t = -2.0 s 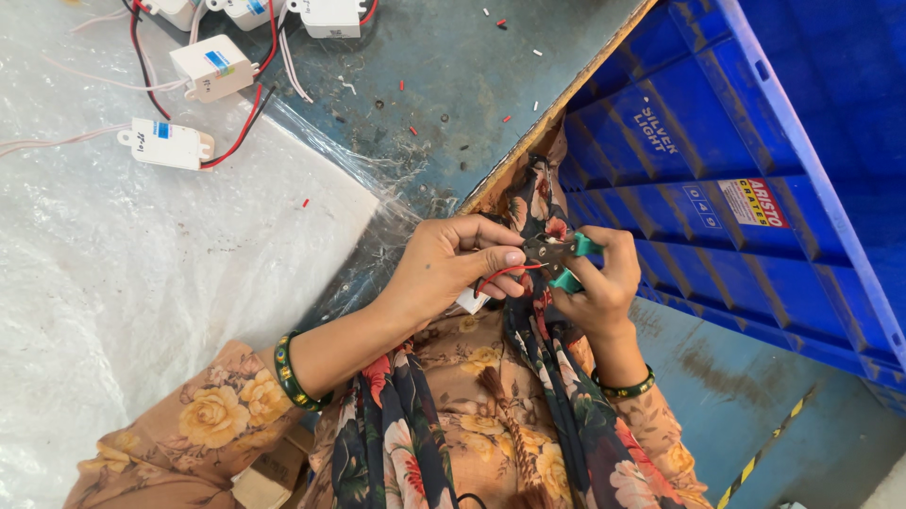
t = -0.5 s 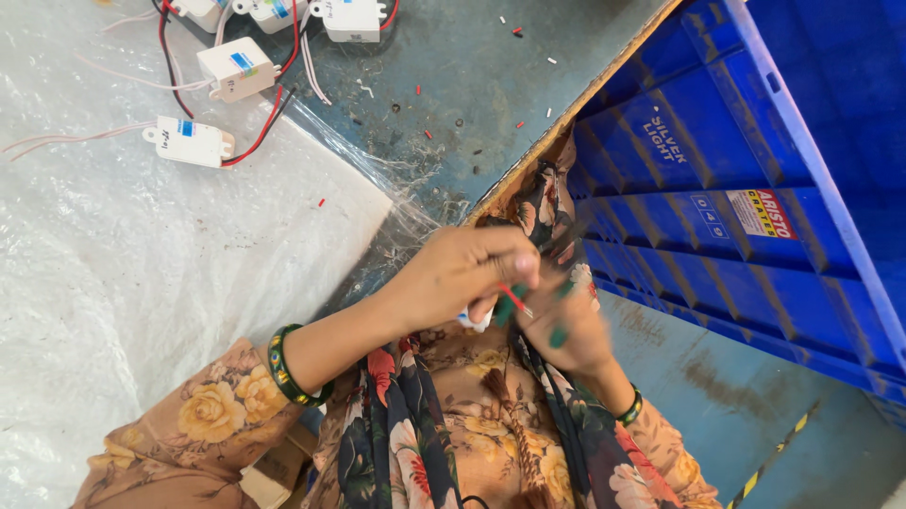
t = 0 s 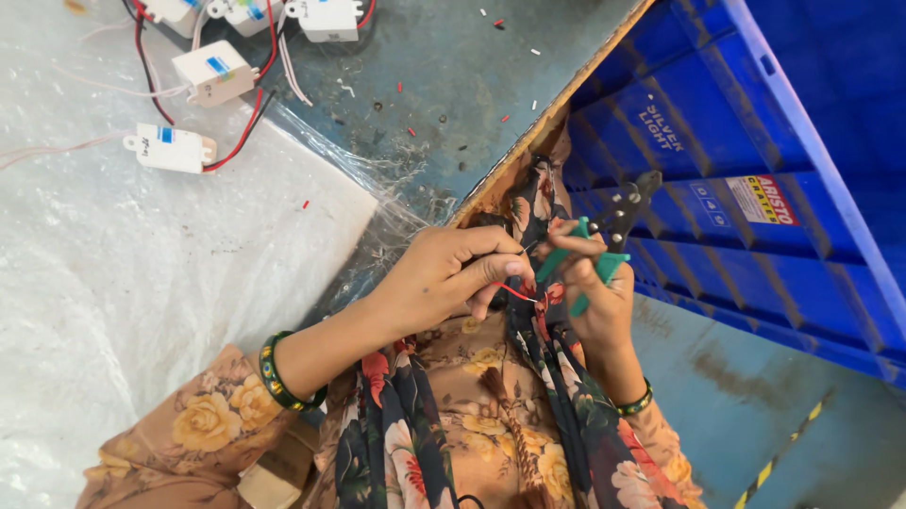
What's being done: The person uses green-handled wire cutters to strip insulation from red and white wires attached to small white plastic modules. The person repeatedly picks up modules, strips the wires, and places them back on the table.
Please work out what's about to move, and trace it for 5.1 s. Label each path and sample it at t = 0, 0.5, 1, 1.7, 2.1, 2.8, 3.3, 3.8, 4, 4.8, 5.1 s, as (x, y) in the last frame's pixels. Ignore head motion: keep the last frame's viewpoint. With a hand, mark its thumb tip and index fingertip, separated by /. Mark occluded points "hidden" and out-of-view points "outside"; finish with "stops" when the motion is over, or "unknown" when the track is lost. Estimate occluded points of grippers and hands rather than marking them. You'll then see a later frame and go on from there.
green-handled wire cutters: (602, 238) (689, 192) (561, 231) (517, 268) (524, 259) (603, 232) (574, 217) (582, 198) (580, 193) (599, 184) (573, 201)
white plastic module with wires: (467, 305) (468, 296) (468, 286) (472, 279) (488, 281) hidden hidden hidden hidden hidden hidden
white plastic module with wires: hidden hidden hidden hidden hidden hidden hidden hidden hidden (396, 51) (410, 23)
left hand: (515, 263)/(519, 278) (523, 271)/(528, 284) (505, 244)/(524, 245) (494, 222)/(515, 217) (527, 232)/(545, 223) unknown
right hand: (581, 264)/(556, 245) (668, 223)/(641, 218) (531, 255)/(522, 242) (476, 290)/(489, 264) (494, 276)/(508, 226) (586, 239)/(565, 231) (566, 219)/(545, 215) (584, 195)/(564, 199) (584, 191)/(564, 196) (574, 200)/(554, 200) (552, 220)/(531, 216)

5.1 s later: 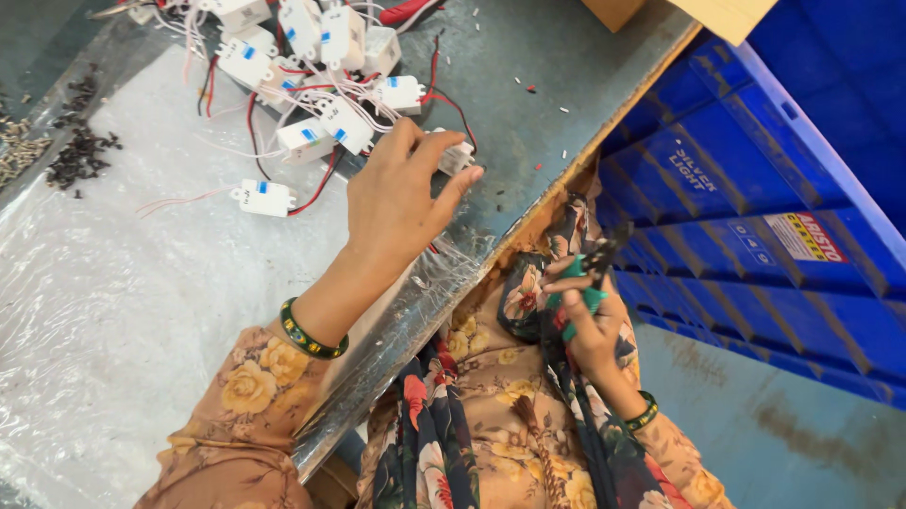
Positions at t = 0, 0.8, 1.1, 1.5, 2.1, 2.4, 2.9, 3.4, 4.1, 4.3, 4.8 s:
green-handled wire cutters: (587, 276) (608, 282) (648, 286) (646, 295) (630, 295) (633, 299) (640, 254) (643, 223) (638, 227) (649, 235) (627, 229)
white plastic module with wires: (453, 156) (474, 169) (481, 185) hidden hidden hidden (534, 305) (533, 289) (502, 299) (506, 299) (517, 299)
left hand: (478, 175)/(457, 140) (486, 182)/(487, 153) (498, 193)/(496, 167) (512, 177)/(519, 164) (529, 164)/(522, 151) (512, 161)/(505, 149) (579, 266)/(582, 266) (565, 260)/(555, 255) (553, 264)/(541, 257) (555, 266)/(545, 261) (559, 263)/(553, 262)
right hand: (570, 292)/(553, 288) (592, 289)/(574, 291) (636, 287)/(615, 289) (631, 301)/(607, 300) (615, 302)/(597, 303) (620, 300)/(601, 301) (615, 273)/(593, 265) (598, 243)/(591, 240) (594, 234)/(595, 227) (625, 240)/(612, 233) (591, 252)/(584, 250)

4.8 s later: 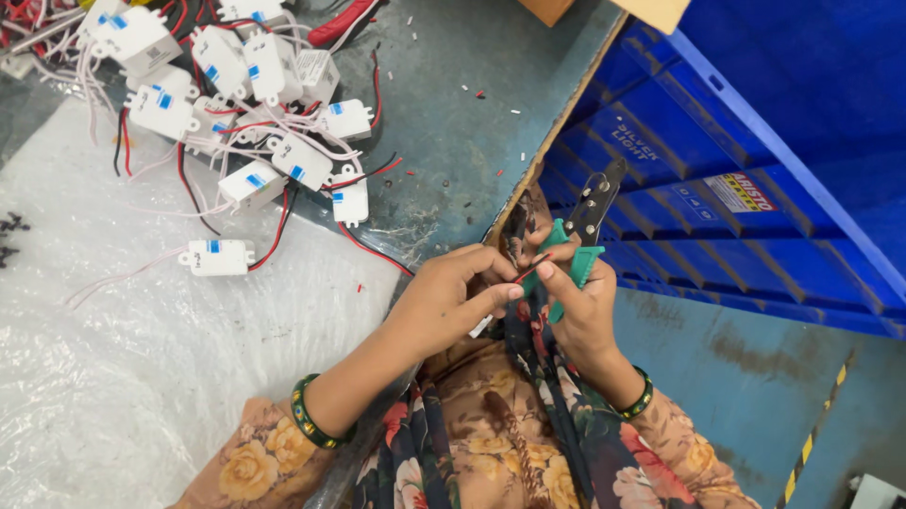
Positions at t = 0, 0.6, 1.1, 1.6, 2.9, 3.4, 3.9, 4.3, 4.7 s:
green-handled wire cutters: (578, 239) (571, 251) (544, 265) (543, 262) (558, 270) (552, 274) (535, 292) (596, 250) (590, 232)
white plastic module with wires: (481, 327) (466, 320) (462, 316) (466, 316) (471, 320) hidden hidden hidden hidden
left hand: (518, 292)/(511, 287) (503, 268)/(505, 260) (496, 263)/(500, 253) (497, 263)/(503, 252) (504, 266)/(508, 275) (508, 275)/(499, 283) (501, 263)/(507, 281) (504, 266)/(515, 280) (517, 285)/(518, 287)
right hand: (546, 267)/(540, 262) (537, 275)/(539, 278) (548, 287)/(526, 256) (541, 284)/(527, 251) (524, 281)/(555, 271) (528, 284)/(551, 280) (535, 310)/(500, 307) (595, 267)/(552, 253) (534, 280)/(528, 270)

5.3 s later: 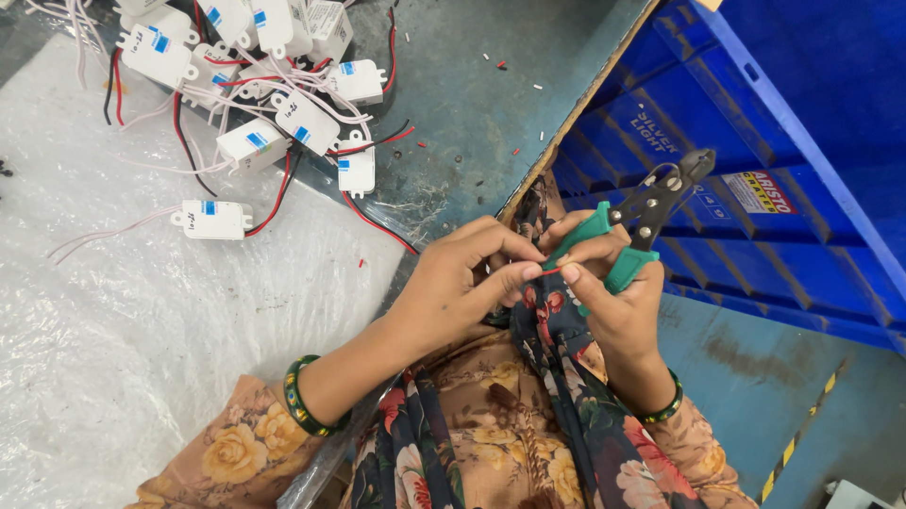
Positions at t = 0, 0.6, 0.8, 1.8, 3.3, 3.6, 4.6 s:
green-handled wire cutters: (631, 226) (570, 245) (565, 247) (568, 256) (560, 265) (548, 282) (545, 264)
left hand: (533, 272)/(535, 262) (528, 261)/(528, 254) (525, 257)/(528, 249) (523, 260)/(528, 249) (534, 272)/(519, 266) (525, 261)/(517, 267) (507, 240)/(529, 251)
right hand: (566, 269)/(567, 265) (574, 262)/(556, 233) (571, 272)/(547, 232) (562, 268)/(565, 252) (542, 274)/(548, 257) (544, 300)/(514, 278) (542, 261)/(511, 260)

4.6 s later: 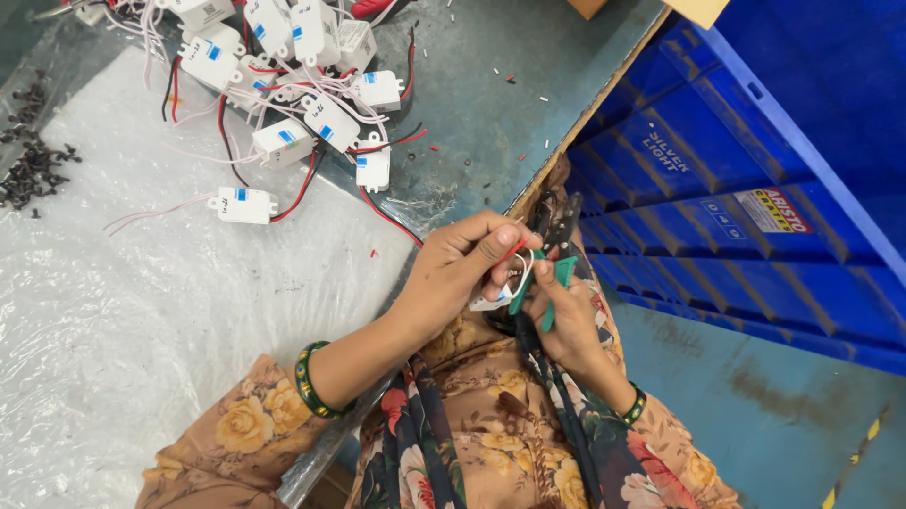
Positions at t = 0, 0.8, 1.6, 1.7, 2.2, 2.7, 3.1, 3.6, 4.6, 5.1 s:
green-handled wire cutters: (549, 264) (704, 246) (626, 241) (625, 240) (590, 263) (568, 268) (567, 269) (566, 274) (566, 276) (547, 294)
white plastic module with wires: (491, 297) (583, 274) (541, 291) (536, 294) (509, 305) (509, 304) (511, 307) (509, 308) (512, 312) (483, 314)
left hand: (508, 231)/(530, 244) (461, 172)/(489, 198) (540, 299)/(539, 274) (541, 299)/(538, 285) (528, 273)/(533, 263) (522, 264)/(531, 253) (526, 267)/(537, 256) (525, 267)/(535, 254) (528, 268)/(533, 261) (512, 252)/(523, 272)
right hand: (546, 261)/(518, 261) (642, 280)/(641, 266) (559, 281)/(564, 272) (562, 279)/(567, 270) (567, 274)/(561, 260) (566, 288)/(555, 252) (557, 288)/(553, 243) (540, 287)/(553, 264) (540, 291)/(552, 268) (534, 312)/(519, 285)

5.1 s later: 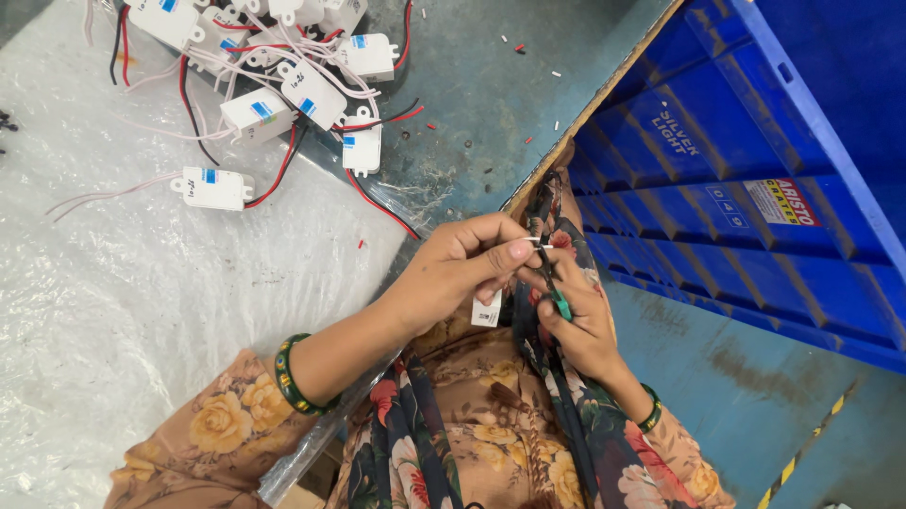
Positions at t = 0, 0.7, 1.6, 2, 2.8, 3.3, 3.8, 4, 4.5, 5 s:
green-handled wire cutters: (552, 286) (629, 238) (656, 239) (628, 229) (575, 263) (621, 230) (636, 226) (587, 243) (567, 256) (567, 256)
white plastic module with wires: (486, 310) (510, 293) hidden hidden (505, 296) hidden hidden hidden hidden hidden
left hand: (522, 243)/(531, 265) (534, 258)/(539, 267) (535, 261)/(536, 266) (543, 273)/(542, 276) (540, 269)/(543, 266) (542, 288)/(544, 278) (540, 277)/(541, 270) (538, 270)/(541, 262) (536, 264)/(533, 257) (534, 264)/(534, 256)
right hand: (537, 305)/(522, 273) (570, 274)/(562, 251) (592, 264)/(594, 241) (562, 270)/(566, 265) (558, 272)/(558, 259) (573, 272)/(561, 264) (578, 252)/(573, 242) (577, 248)/(571, 232) (570, 277)/(560, 263) (565, 275)/(556, 258)

